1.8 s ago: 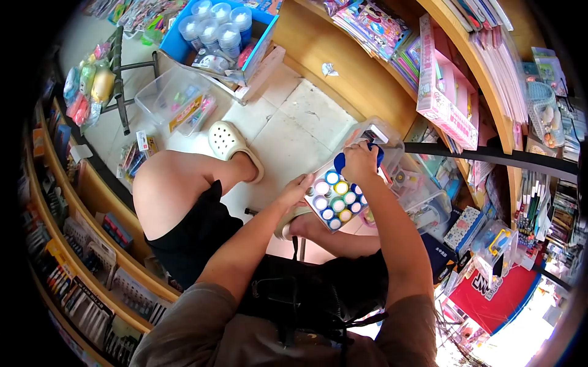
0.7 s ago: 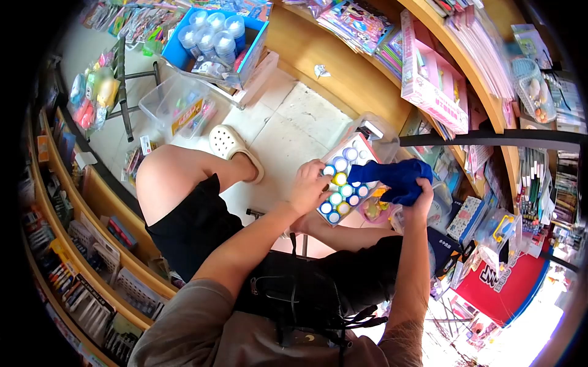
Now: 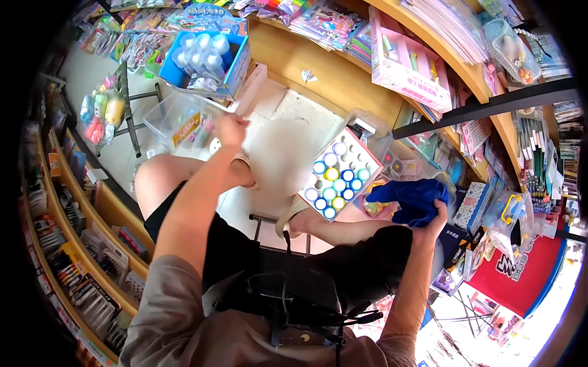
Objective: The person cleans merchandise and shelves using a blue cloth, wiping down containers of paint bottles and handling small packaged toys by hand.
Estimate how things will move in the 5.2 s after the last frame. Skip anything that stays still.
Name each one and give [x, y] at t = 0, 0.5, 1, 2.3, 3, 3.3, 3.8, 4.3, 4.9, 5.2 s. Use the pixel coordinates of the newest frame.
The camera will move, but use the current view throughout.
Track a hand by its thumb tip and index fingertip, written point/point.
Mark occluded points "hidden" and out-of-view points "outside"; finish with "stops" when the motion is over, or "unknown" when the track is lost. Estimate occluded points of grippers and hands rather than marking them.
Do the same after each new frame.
blue cloth: [413, 199] [373, 186] [331, 183] [319, 225] [348, 181] [327, 223] [311, 201] [296, 223] [320, 226] [299, 217]
left hand: [246, 123]/[239, 123] [220, 127]/[220, 121] [289, 167]/[303, 175] [296, 170]/[295, 173] [298, 171]/[297, 174] [297, 170]/[302, 175] [296, 169]/[301, 176] [298, 172]/[298, 175] [303, 168]/[299, 173] [306, 171]/[298, 175]
right hand: [436, 200]/[430, 187] [380, 171]/[386, 165] [310, 189]/[310, 169] [308, 226]/[308, 217] [346, 192]/[354, 175] [322, 236]/[315, 224] [298, 210]/[307, 189] [281, 209]/[299, 196] [323, 220]/[334, 214] [303, 208]/[315, 197]

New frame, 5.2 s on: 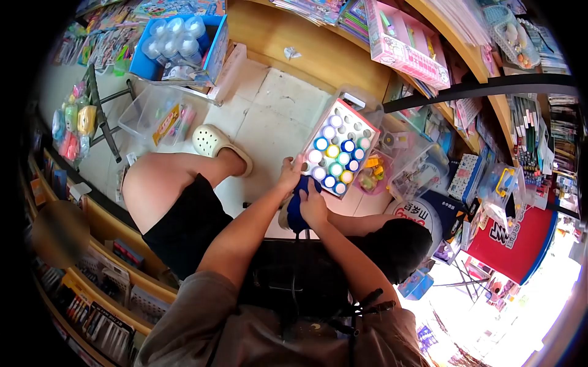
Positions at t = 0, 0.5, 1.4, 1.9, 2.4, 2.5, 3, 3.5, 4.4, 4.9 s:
blue cloth: [299, 204] [322, 212] [300, 190] [313, 213] [362, 212] [353, 212] [362, 203] [357, 198] [336, 192] [332, 196]
red and white box of paint bottles: [339, 150] [338, 149] [339, 147] [338, 150] [304, 118] [290, 108] [268, 112] [196, 90] [128, 232] [122, 225]
left hand: [300, 154]/[291, 158] [300, 153]/[291, 159] [297, 156]/[291, 159] [305, 162]/[295, 154] [271, 149]/[270, 141] [260, 146]/[259, 138] [245, 156]/[242, 146] [174, 175]/[175, 150] [153, 250]/[153, 243] [141, 238]/[144, 232]
right hand: [302, 194]/[312, 181] [328, 207]/[334, 195] [295, 185]/[303, 174] [319, 211]/[315, 209] [386, 197]/[368, 196] [372, 195]/[358, 194] [386, 195]/[371, 186] [384, 188]/[367, 182] [361, 176]/[341, 171] [353, 186]/[337, 171]

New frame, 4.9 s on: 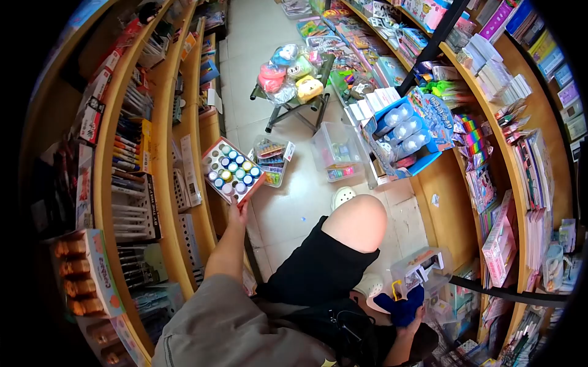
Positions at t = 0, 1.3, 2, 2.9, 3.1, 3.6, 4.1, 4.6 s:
blue cloth: [401, 306] [441, 255] [433, 232] [426, 199] [424, 198] [398, 150] [379, 139] hidden
crumpled white tissue: [435, 199] [435, 199] [435, 199] [435, 199] [435, 199] [433, 199] [424, 190] [408, 139]
left hand: [231, 196]/[238, 195] [428, 260]/[430, 247] [435, 213]/[432, 218] [426, 192]/[423, 198] [423, 189]/[420, 194] [400, 172]/[405, 159] [386, 162]/[385, 160] [380, 165]/[381, 160]
right hand: [422, 309]/[415, 295] [464, 249]/[449, 234] [445, 289]/[443, 289] [360, 363]/[362, 366] [411, 324]/[409, 327] [434, 198]/[436, 195] [426, 187]/[430, 187] [409, 139]/[412, 138]

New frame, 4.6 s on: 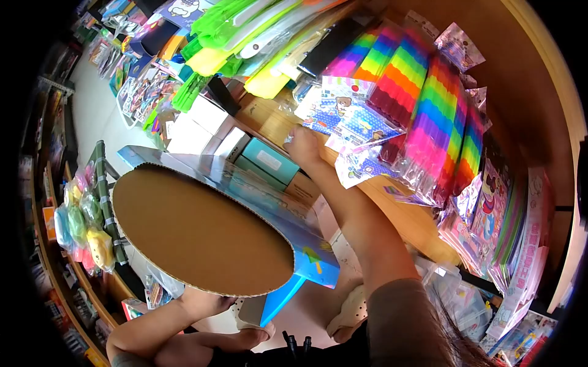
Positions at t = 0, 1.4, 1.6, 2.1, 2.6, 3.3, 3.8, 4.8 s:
crumpled white tissue: [290, 138] hidden hidden hidden hidden [251, 118] [258, 106] [323, 159]
left hand: [238, 292]/[238, 277] [236, 291]/[231, 279] [233, 285]/[226, 274] [230, 295]/[230, 279] [229, 292]/[230, 275] stops
right hand: [288, 143]/[294, 135] [316, 134]/[316, 129] [310, 136]/[308, 130] [297, 96]/[295, 92] [298, 121]/[292, 117] [254, 119]/[250, 118] [260, 107]/[256, 103] [329, 156]/[323, 158]

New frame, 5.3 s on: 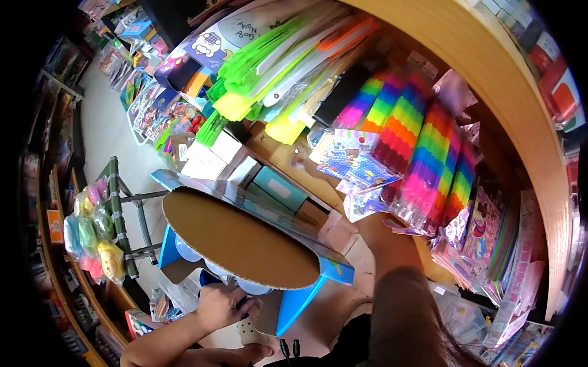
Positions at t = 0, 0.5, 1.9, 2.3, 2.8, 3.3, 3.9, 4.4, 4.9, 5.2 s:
blue cloth: [211, 282] [226, 297] [253, 321] [255, 323] [259, 323] [258, 318] [249, 317] stops
crumpled white tissue: [300, 161] [363, 235] [450, 270] hidden hidden hidden hidden [416, 219] [416, 188] [367, 259]
left hand: [253, 302]/[248, 292] [253, 302]/[246, 298] [260, 317]/[264, 297] [260, 316]/[265, 299] [262, 316]/[265, 298] [262, 315]/[265, 298] [257, 316]/[256, 302] stops
right hand: [310, 166]/[303, 166] [369, 228]/[361, 228] [448, 272]/[451, 270] [414, 261]/[418, 256] [468, 245]/[471, 249] [459, 234]/[464, 229] [407, 186]/[410, 174] [419, 225]/[417, 221] [416, 188]/[413, 184] [379, 256]/[369, 255]

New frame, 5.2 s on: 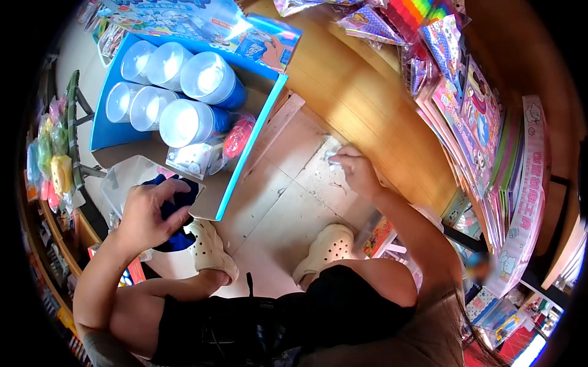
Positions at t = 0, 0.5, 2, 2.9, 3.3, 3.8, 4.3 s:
blue cloth: [175, 211] [167, 213] outside [304, 338] [307, 339] [361, 338] outside
left hand: [181, 214]/[183, 190] [186, 217]/[183, 197] outside/[264, 357] [344, 320]/[332, 312] [340, 320]/[331, 312] [392, 315]/[380, 307] [404, 349]/[395, 347]
right hand: [350, 158]/[336, 154] [351, 157]/[339, 151] [399, 334]/[401, 332] [368, 351]/[367, 351] [353, 355]/[351, 357] [362, 354]/[362, 355] [373, 350]/[372, 350]

